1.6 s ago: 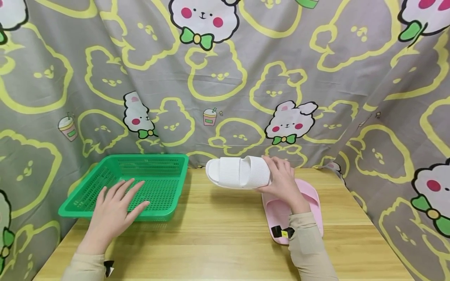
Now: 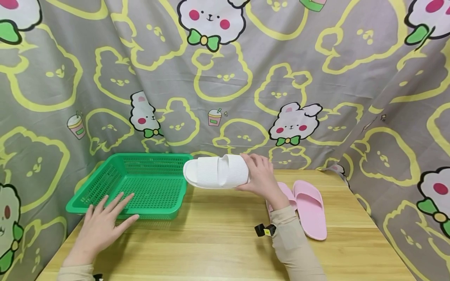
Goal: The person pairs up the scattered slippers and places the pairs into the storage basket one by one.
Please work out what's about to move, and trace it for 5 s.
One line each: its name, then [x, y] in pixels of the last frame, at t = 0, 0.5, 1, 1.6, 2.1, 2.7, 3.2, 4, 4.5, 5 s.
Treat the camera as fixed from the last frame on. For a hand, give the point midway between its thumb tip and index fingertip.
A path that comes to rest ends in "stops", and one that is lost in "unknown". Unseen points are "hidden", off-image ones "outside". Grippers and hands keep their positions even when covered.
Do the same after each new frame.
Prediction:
nested pair of white slippers: [219, 173] [211, 172] [204, 169] [194, 166] [186, 162] [177, 158] [172, 157] [165, 157] [161, 157] [157, 155]
right hand: [238, 173] [231, 172] [223, 169] [212, 166] [204, 163] [195, 159] [189, 157] [181, 156] [176, 154] [171, 152]

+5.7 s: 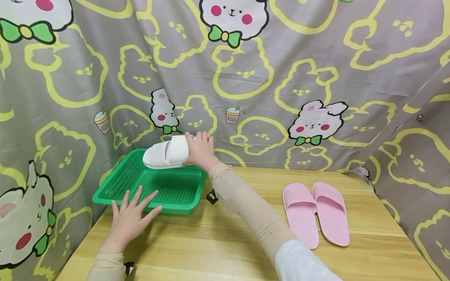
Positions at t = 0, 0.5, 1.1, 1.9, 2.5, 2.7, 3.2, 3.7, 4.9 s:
nested pair of white slippers: [172, 153] [169, 156] [172, 160] [173, 165] [170, 167] [169, 168] [168, 169] [167, 170] [167, 174]
right hand: [183, 149] [178, 151] [179, 155] [179, 159] [176, 161] [175, 163] [174, 164] [175, 166] [172, 153]

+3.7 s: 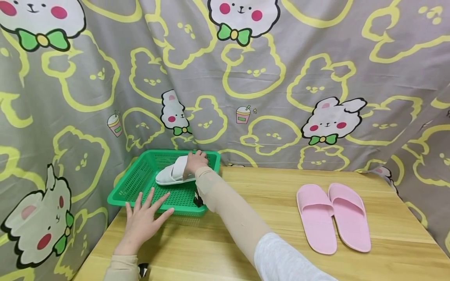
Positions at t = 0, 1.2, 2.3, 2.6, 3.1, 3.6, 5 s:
right hand: [185, 167] [183, 154] [189, 154] [190, 155] [192, 157] [192, 157] [198, 156]

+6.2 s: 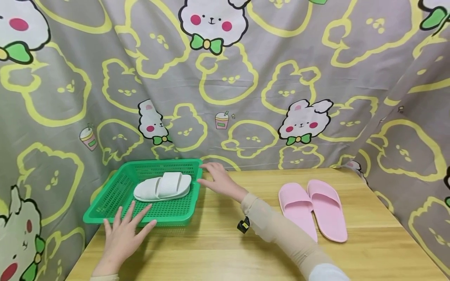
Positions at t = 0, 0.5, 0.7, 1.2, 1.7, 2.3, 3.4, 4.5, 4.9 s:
left hand: [150, 214] [150, 215] [150, 214] [151, 215] [154, 212] [170, 198] [200, 189] [236, 184] [247, 183]
right hand: [198, 174] [211, 178] [218, 179] [230, 181] [242, 181] [256, 183] [293, 187] [314, 185] [317, 187]

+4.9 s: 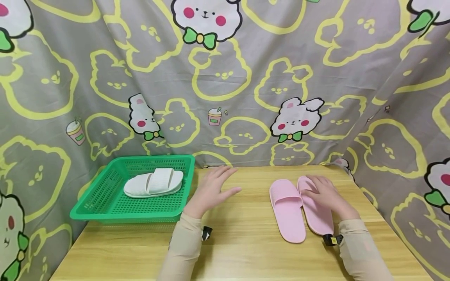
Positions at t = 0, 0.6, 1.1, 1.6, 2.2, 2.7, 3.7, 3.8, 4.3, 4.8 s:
left hand: [239, 180] [251, 178] [261, 181] [268, 182] [276, 186] [284, 189] [293, 193] [293, 194] [292, 194] [290, 192]
right hand: [307, 184] [309, 186] [309, 186] [311, 185] [319, 183] [324, 185] stops

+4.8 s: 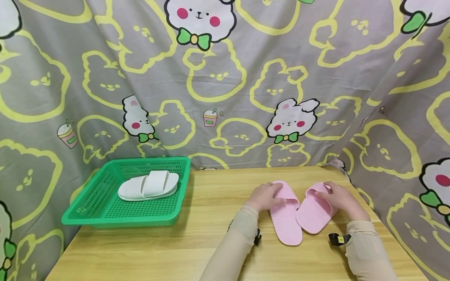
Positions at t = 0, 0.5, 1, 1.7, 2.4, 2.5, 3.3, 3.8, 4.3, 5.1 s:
pink slipper: [285, 212] [282, 214] [281, 215] [279, 217] [272, 209] [270, 206] [260, 195] [254, 188] [249, 183] [251, 182]
pink slipper: [316, 208] [316, 208] [315, 207] [314, 204] [311, 197] [311, 195] [311, 187] [310, 185] [311, 183] [303, 184]
left hand: [286, 193] [281, 194] [279, 196] [274, 198] [264, 190] [262, 188] [250, 180] [243, 176] [236, 174] [237, 173]

